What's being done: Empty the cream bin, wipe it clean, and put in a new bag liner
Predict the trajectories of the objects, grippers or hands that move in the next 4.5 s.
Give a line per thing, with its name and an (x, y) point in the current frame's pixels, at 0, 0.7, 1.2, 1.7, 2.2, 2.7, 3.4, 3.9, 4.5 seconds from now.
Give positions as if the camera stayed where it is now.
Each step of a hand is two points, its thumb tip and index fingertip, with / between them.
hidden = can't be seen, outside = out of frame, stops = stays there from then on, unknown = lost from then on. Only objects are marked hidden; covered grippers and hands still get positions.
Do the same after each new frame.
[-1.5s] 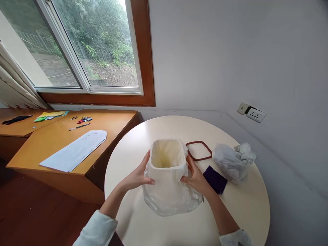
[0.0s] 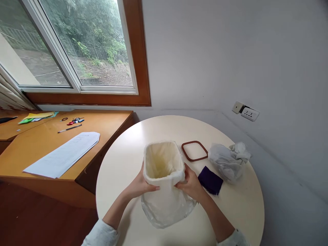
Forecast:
cream bin with white bag liner: (165, 179) (164, 171) (163, 173) (163, 173) (163, 173) (163, 173) (163, 173) (162, 175) (163, 177)
brown bin rim ring: (195, 151) (195, 151) (193, 152) (193, 137) (163, 150) (159, 154) (158, 151) (182, 132) (192, 135)
right hand: (173, 184)/(174, 162) (187, 164)/(186, 154) (189, 163)/(187, 162) (197, 154)/(195, 152) (186, 164)/(179, 164) (182, 164)/(175, 165) (179, 163)/(176, 162) (197, 150)/(196, 147) (205, 153)/(204, 150)

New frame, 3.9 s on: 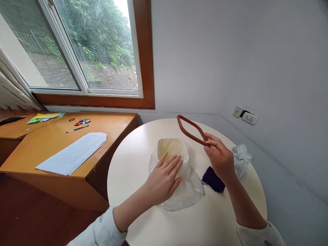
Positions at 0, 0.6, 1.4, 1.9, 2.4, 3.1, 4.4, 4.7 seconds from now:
brown bin rim ring: (194, 131) (201, 134) (198, 142) (199, 140) (186, 140) (173, 147) (173, 150) (173, 151)
left hand: (182, 179)/(187, 161) (172, 150)/(177, 147) (174, 135)/(173, 133) (171, 134)/(176, 141) (173, 154)/(170, 153) (170, 163)/(165, 169) (169, 149)/(169, 144) (174, 150)/(168, 139)
right hand: (206, 147)/(205, 144) (213, 150)/(211, 148) (214, 161)/(212, 158) (218, 150)/(212, 148) (205, 129)/(195, 129) (180, 132)/(176, 135) (181, 141)/(172, 140) (178, 142)/(172, 140)

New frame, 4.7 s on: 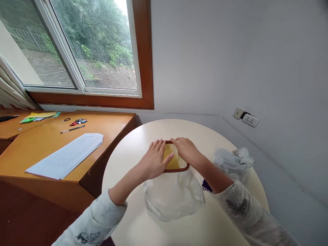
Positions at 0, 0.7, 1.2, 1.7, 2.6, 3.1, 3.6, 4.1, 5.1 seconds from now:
cream bin with white bag liner: (173, 178) (173, 178) (173, 178) (173, 182) (156, 161) (160, 161) (168, 153) (190, 139) (207, 131)
brown bin rim ring: (172, 156) (172, 156) (172, 157) (173, 162) (157, 143) (161, 144) (169, 138) (193, 127) (210, 121)
left hand: (174, 155)/(167, 143) (171, 153)/(164, 142) (170, 152)/(165, 143) (155, 157)/(164, 154) (166, 151)/(160, 156) (152, 160)/(137, 141) (172, 159)/(158, 144) (193, 145)/(179, 134) (210, 138)/(196, 128)
right hand: (177, 146)/(171, 143) (178, 146)/(172, 139) (179, 146)/(172, 140) (200, 159)/(197, 150) (203, 181)/(197, 172) (199, 182)/(193, 174) (210, 185)/(207, 175) (204, 185)/(203, 172) (202, 184)/(203, 173)

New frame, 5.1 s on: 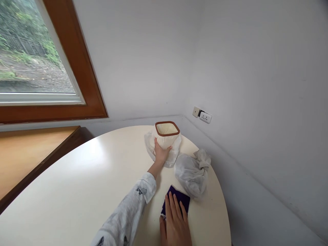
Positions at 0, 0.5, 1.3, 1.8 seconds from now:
dark purple cloth: (176, 204) (176, 204) (169, 195) (173, 188)
left hand: (171, 147)/(155, 138) (161, 151)/(146, 140) outside/(93, 221) outside/(94, 229)
right hand: (162, 214)/(165, 196) (162, 215)/(166, 196) (165, 195)/(162, 189) (172, 198)/(169, 184)

